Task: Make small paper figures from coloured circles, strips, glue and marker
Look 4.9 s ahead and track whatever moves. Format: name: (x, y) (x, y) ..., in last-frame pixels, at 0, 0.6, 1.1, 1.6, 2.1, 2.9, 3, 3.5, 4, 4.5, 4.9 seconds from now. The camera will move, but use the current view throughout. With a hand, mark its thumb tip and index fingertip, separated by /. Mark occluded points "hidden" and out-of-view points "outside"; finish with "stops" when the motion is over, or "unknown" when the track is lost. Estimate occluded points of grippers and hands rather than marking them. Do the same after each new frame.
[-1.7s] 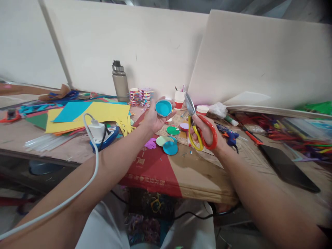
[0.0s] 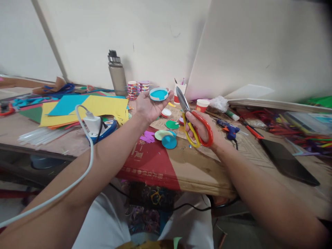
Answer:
blue-lined paper cup piece: (159, 94) (160, 87) (159, 88) (161, 88) (163, 97) (167, 101) stops
left hand: (151, 89)/(160, 83) (146, 81)/(162, 80) (147, 82)/(162, 81) (148, 81)/(164, 80) (157, 90)/(165, 84) (165, 99)/(171, 90) (165, 99)/(172, 90) (166, 100)/(172, 91) (164, 101)/(172, 92) (161, 98)/(169, 88) (162, 99)/(170, 90)
right hand: (185, 112)/(188, 123) (186, 111)/(188, 121) (186, 111)/(189, 122) (188, 110)/(189, 119) (185, 114)/(185, 122) (183, 116)/(187, 130) (183, 116)/(187, 130) (183, 115)/(187, 129) (182, 117)/(190, 133) (185, 116)/(186, 129) (186, 114)/(185, 128)

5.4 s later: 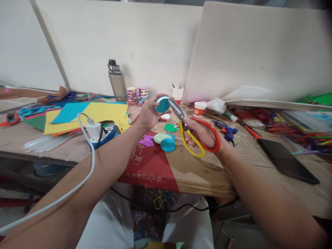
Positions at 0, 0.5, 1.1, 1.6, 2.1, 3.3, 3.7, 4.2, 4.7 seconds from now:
blue-lined paper cup piece: (162, 104) (163, 105) (160, 106) (161, 108) (160, 107) (160, 109) stops
left hand: (160, 105)/(167, 96) (162, 100)/(166, 98) (166, 104)/(165, 102) (167, 107)/(167, 103) (166, 106)/(165, 103) (166, 108)/(166, 105) stops

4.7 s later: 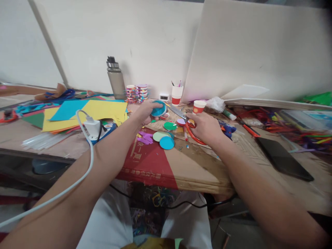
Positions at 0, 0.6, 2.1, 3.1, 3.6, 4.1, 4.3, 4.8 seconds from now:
blue-lined paper cup piece: (158, 109) (160, 110) (160, 110) (165, 112) (167, 117) (175, 124) stops
red and yellow scissors: (187, 121) (187, 121) (187, 122) (197, 124) (196, 129) (194, 135) stops
left hand: (164, 106)/(166, 104) (166, 109)/(169, 105) (167, 108)/(169, 106) (169, 106)/(170, 104) (172, 112)/(172, 111) (181, 119)/(181, 120) (183, 119)/(182, 121) (178, 115)/(179, 116)
right hand: (190, 124)/(186, 116) (191, 124)/(186, 116) (195, 125)/(187, 117) (195, 125)/(198, 126) (192, 127)/(197, 126) (183, 120)/(182, 121) (185, 119)/(184, 122) (190, 115)/(188, 117)

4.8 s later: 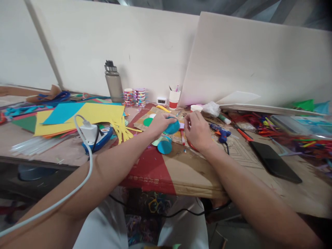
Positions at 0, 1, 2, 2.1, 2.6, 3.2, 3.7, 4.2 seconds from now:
blue-lined paper cup piece: (172, 126) (159, 114) (162, 112) (163, 112) (166, 111) hidden hidden hidden
lilac circle cup piece: (182, 126) (182, 126) (173, 112) (170, 112) (172, 113) (163, 110) (166, 110) (169, 113)
left hand: (176, 120)/(177, 120) (160, 111)/(159, 107) (161, 107)/(166, 105) (163, 108)/(169, 103) (170, 110)/(174, 101) (165, 111)/(169, 104) (167, 112)/(165, 108) (172, 116)/(169, 110)
right hand: (188, 120)/(185, 122) (177, 141)/(175, 140) (169, 117)/(174, 106) (166, 119)/(172, 105) (169, 121)/(173, 105) (169, 118)/(178, 101) (168, 122)/(173, 104) (170, 122)/(171, 105)

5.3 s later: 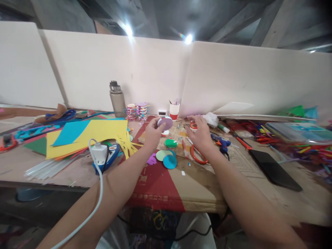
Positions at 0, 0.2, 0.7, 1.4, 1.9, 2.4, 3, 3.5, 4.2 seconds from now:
lilac circle cup piece: (165, 124) (160, 123) (160, 126) (166, 131) (172, 136) (172, 138) (170, 142) (171, 147) (171, 147)
white marker: hidden hidden hidden hidden hidden hidden (188, 135) (176, 133) (192, 133)
left hand: (166, 124)/(165, 120) (160, 122)/(157, 120) (161, 122)/(159, 121) (168, 128)/(167, 125) (173, 133)/(173, 130) (172, 137)/(172, 135) (170, 140)/(169, 140) (175, 127)/(173, 132) (181, 142)/(180, 145)
right hand: (188, 127)/(187, 119) (194, 126)/(192, 125) (193, 135)/(191, 136) (191, 139)/(190, 140) (185, 139)/(190, 139) (188, 133)/(186, 132) (184, 128)/(186, 128) (175, 136)/(177, 135) (187, 125)/(188, 123)

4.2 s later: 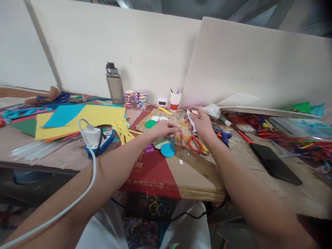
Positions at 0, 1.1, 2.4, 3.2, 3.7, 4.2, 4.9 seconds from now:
lilac circle cup piece: (171, 134) (169, 130) (175, 119) (179, 117) (176, 120) (174, 117) (171, 112)
white marker: (191, 122) hidden (188, 118) (192, 116) (188, 117) (188, 114) (189, 114)
left hand: (180, 131)/(178, 134) (167, 132)/(165, 131) (177, 117)/(178, 117) (171, 115)/(174, 118) (175, 112)/(179, 119) (177, 119)/(178, 115) (172, 111)/(172, 110)

